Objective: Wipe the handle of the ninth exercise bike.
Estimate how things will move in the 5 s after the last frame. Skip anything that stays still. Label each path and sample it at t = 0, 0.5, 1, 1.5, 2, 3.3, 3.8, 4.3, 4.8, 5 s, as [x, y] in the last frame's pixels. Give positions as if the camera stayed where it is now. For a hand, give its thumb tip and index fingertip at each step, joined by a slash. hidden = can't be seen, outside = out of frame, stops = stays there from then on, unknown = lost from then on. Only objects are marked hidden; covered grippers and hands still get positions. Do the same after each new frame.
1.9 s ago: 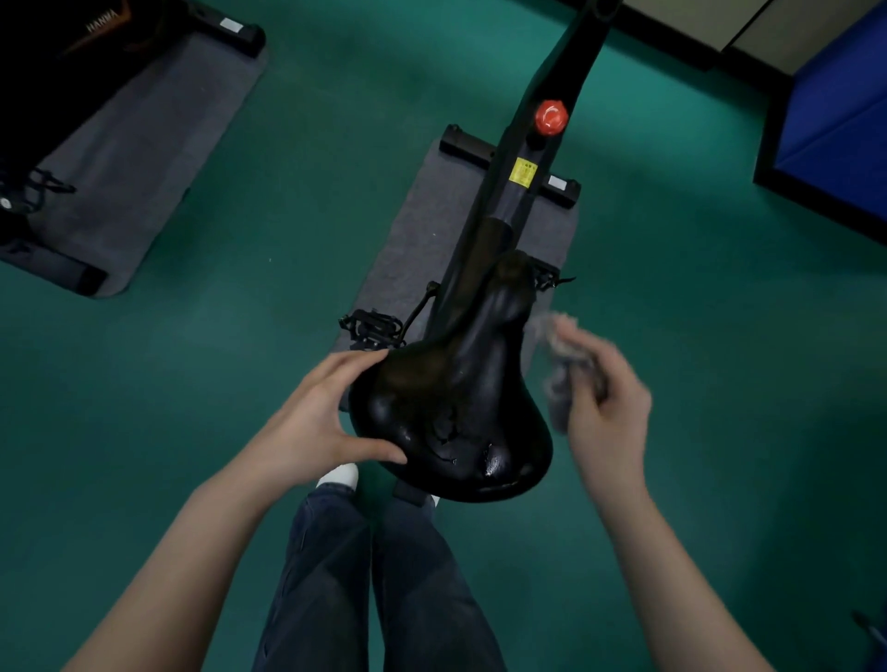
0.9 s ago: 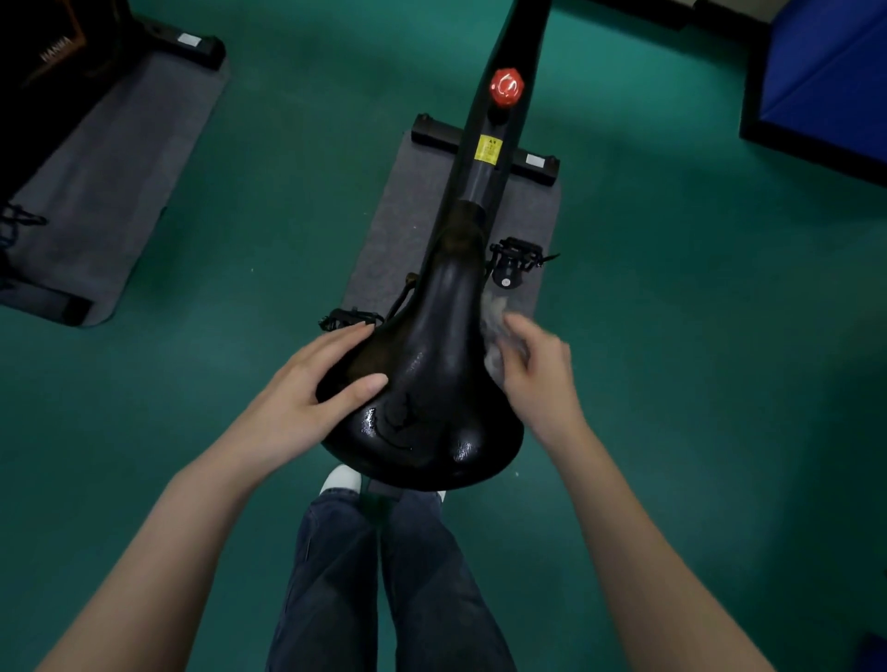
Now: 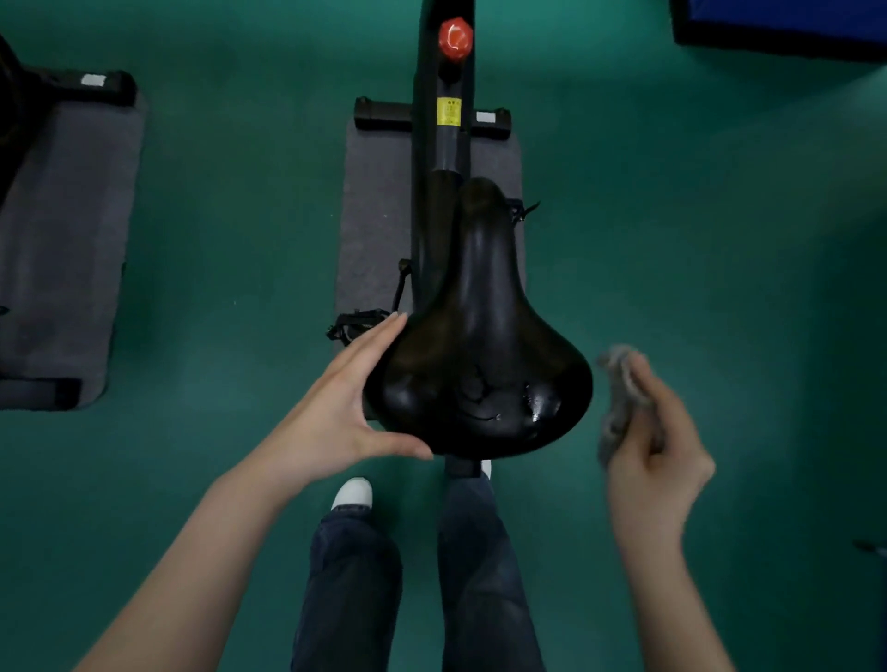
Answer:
gray rag: [618, 399] [516, 402] [456, 404] [420, 342] [379, 425] hidden hidden [351, 468] [493, 608] outside
left hand: [432, 459]/[412, 314] [408, 453]/[403, 314] [407, 451]/[399, 314] [411, 458]/[385, 333] [400, 442]/[381, 347] [384, 442]/[388, 329] [368, 421]/[390, 331] [379, 417]/[392, 329] [337, 440]/[349, 386] [374, 476]/[380, 427]
right hand: [641, 412]/[634, 362] [547, 440]/[536, 386] [494, 426]/[462, 387] [462, 363]/[412, 325] [427, 424]/[368, 436] unknown

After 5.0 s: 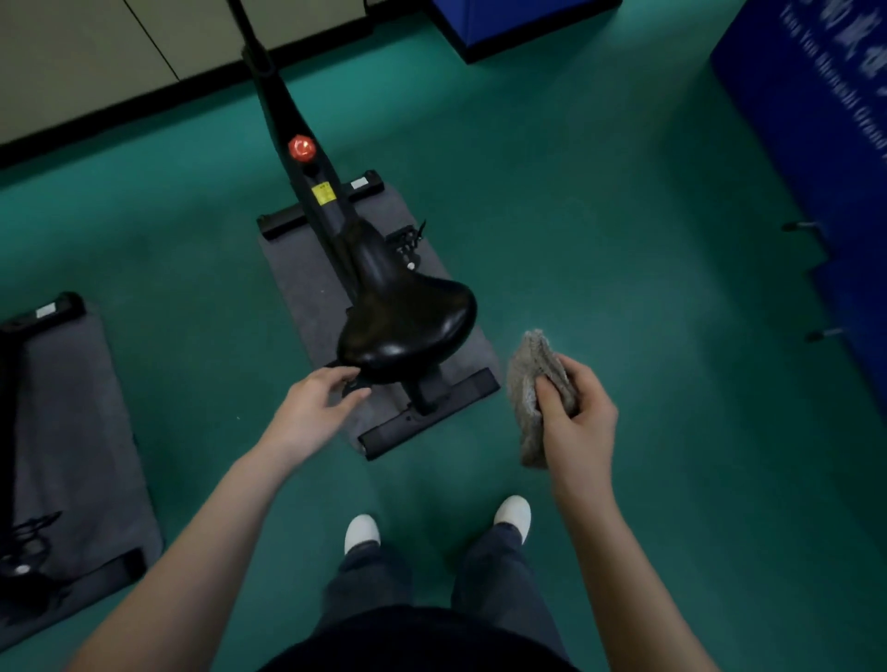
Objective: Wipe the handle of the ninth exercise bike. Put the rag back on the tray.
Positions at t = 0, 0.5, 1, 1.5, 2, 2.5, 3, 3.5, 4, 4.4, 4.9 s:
gray rag: [532, 392] [831, 388] [844, 261] [739, 84] outside outside outside outside outside outside outside
left hand: [367, 392]/[361, 372] [607, 361]/[590, 337] [626, 265]/[606, 252] [604, 125]/[581, 117] [632, 6]/[603, 8] outside outside outside outside outside outside
right hand: [541, 380]/[540, 358] [828, 370]/[842, 347] [840, 248]/[850, 222] [732, 76]/[732, 49] outside outside outside outside outside outside outside

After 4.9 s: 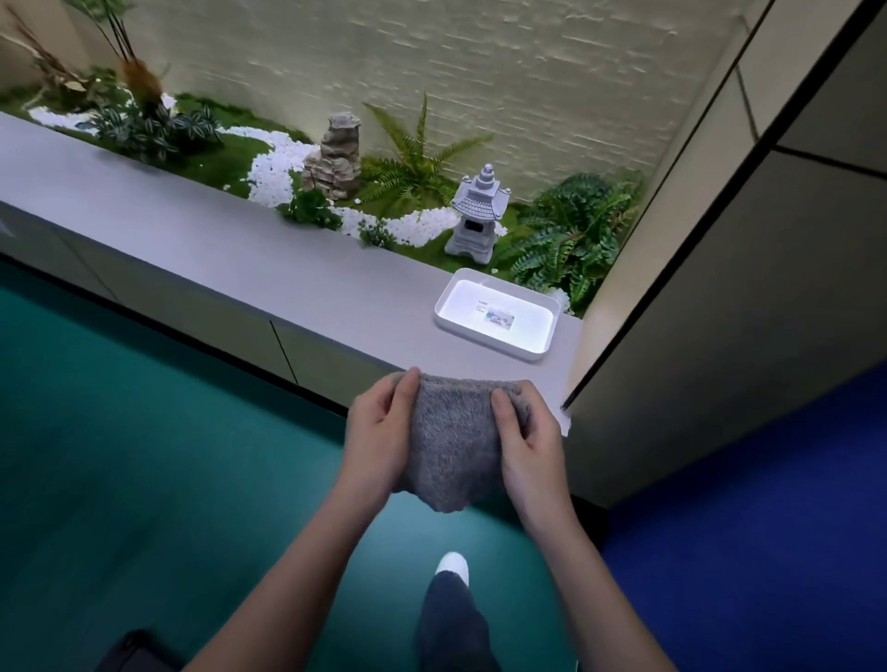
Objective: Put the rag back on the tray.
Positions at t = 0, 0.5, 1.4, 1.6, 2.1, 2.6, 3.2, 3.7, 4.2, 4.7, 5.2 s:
gray rag: [455, 439] [509, 301] [463, 177] [463, 175] [470, 174] [497, 176] [512, 197] [502, 243] [501, 286] [494, 312] [493, 311]
left hand: [413, 371]/[428, 401] [472, 271]/[480, 295] [467, 167]/[469, 169] [473, 162]/[474, 158] [477, 158]/[479, 157] [492, 143]/[493, 168] [498, 171]/[494, 181] [487, 216]/[485, 226] [490, 265]/[485, 270] [488, 293]/[481, 295] [491, 310]/[489, 292]
right hand: [491, 390]/[489, 415] [517, 269]/[524, 273] [476, 159]/[481, 165] [466, 146]/[468, 146] [478, 155]/[486, 150] [507, 150]/[506, 163] [550, 181]/[541, 188] [532, 232]/[522, 240] [520, 283]/[521, 279] [510, 306]/[512, 305] [496, 319]/[510, 302]

